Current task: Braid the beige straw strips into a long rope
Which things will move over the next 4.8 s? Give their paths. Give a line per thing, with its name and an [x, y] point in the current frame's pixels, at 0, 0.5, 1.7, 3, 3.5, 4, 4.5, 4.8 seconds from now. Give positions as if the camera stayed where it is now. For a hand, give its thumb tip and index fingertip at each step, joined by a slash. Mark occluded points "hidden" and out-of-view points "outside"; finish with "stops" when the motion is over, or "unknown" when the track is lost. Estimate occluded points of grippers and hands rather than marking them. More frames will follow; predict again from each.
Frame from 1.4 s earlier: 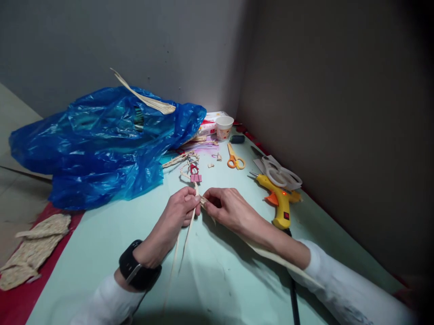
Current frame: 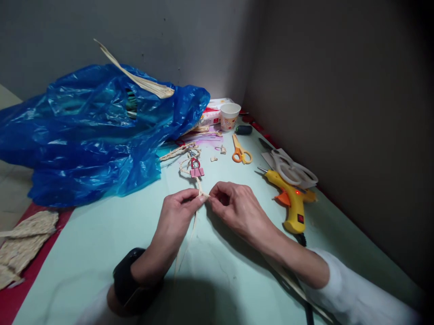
left hand: [207, 196]/[207, 200] [209, 199]/[207, 206] [204, 196]/[201, 214] [197, 203]/[200, 189] [200, 204]/[205, 216] [211, 207]/[210, 210] [213, 198]/[207, 200] [212, 196]/[205, 202]
right hand: [213, 199]/[211, 204] [213, 200]/[212, 205] [207, 204]/[207, 206] [203, 198]/[202, 210] [206, 199]/[203, 209] [206, 197]/[207, 204] [208, 196]/[206, 202] [210, 200]/[205, 205]

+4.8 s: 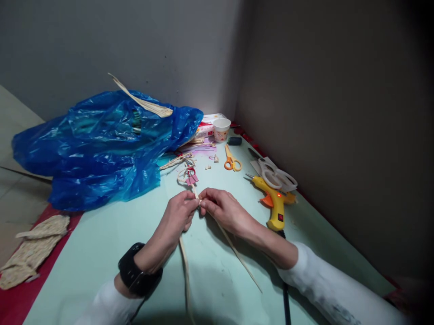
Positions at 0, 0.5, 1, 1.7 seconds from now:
right hand: [202, 202]/[198, 206] [205, 201]/[204, 207] [204, 205]/[205, 209] [292, 195]/[294, 202]

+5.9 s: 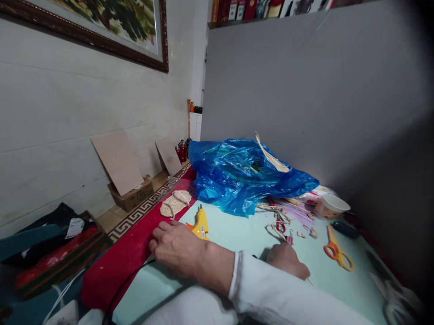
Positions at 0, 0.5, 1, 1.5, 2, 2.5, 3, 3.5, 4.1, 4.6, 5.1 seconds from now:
beige straw braid with loose strands: [288, 246] [290, 249] [293, 252] [296, 255] [302, 261] [310, 269] [311, 272] [312, 273] [312, 276] [308, 270] [309, 270]
wide dried corn husk: [271, 158] [271, 158] [271, 158] [271, 158] [335, 211] [328, 247] [312, 241] [316, 247] [320, 254] hidden hidden
narrow corn husk strip: hidden hidden hidden hidden hidden hidden hidden hidden hidden [347, 269] [320, 247]
right hand: [160, 253]/[160, 252] [261, 198]/[257, 196] [259, 186]/[258, 186] [281, 167]/[281, 165] [365, 237]/[354, 244] [335, 274]/[339, 276] [324, 274]/[328, 278] [324, 272]/[327, 277] [325, 272]/[330, 278] unknown

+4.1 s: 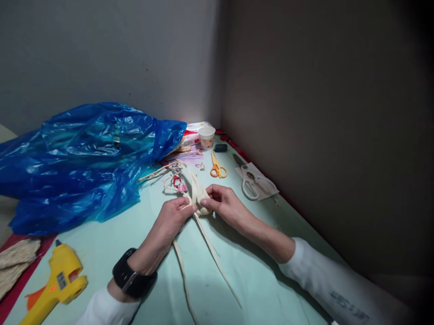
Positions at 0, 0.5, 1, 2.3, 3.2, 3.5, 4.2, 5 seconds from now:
wide dried corn husk: [195, 190] [334, 127] hidden [253, 180] stops
narrow corn husk strip: hidden [212, 186] [193, 184] [209, 192] [201, 207] [198, 209] [198, 212] [195, 211]
left hand: [200, 206]/[189, 213] [199, 207]/[189, 215] [201, 206]/[188, 214] [197, 205]/[192, 212] [195, 210]/[197, 209] [196, 210]/[199, 212] [195, 209]/[193, 214] [194, 208]/[192, 216]
right hand: [200, 202]/[206, 202] [354, 136]/[336, 131] unknown

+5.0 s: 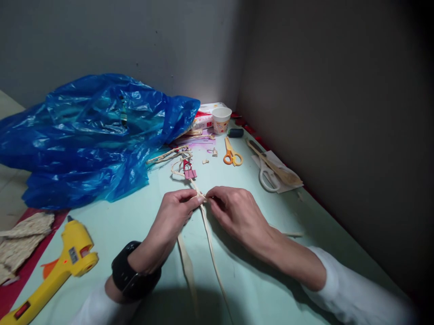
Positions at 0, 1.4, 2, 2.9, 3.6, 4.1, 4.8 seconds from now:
right hand: [212, 201]/[206, 203] [214, 207]/[208, 209] [207, 195]/[207, 202] [210, 201]/[207, 205] [208, 201]/[208, 204] [205, 203]/[205, 206] [193, 200]/[194, 208]

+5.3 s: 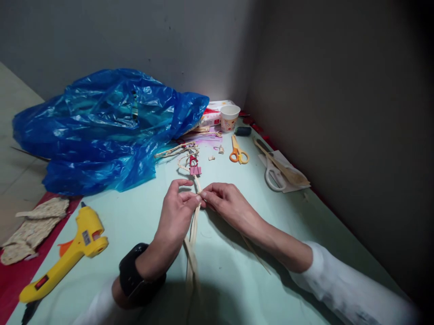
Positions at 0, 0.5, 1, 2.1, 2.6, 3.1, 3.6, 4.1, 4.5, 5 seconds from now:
beige straw braid with loose strands: [199, 193] [200, 195] [196, 197] [200, 196] [197, 197] [194, 201] [192, 200] [193, 199] [192, 201] [192, 205]
left hand: [203, 195]/[195, 184] [200, 198]/[203, 196] [204, 215]/[208, 221] [203, 197]/[202, 207] [201, 200]/[197, 213] [200, 206]/[199, 206] [196, 210]/[194, 196] [188, 208]/[192, 217] [200, 220]/[206, 225] [195, 202]/[195, 206]
right hand: [203, 192]/[200, 203] [205, 196]/[203, 202] [201, 196]/[199, 205] [202, 197]/[201, 206] [206, 207]/[207, 211] [200, 222]/[200, 223] [191, 204]/[199, 217] [194, 202]/[204, 219] [190, 207]/[192, 216] [190, 213]/[197, 220]

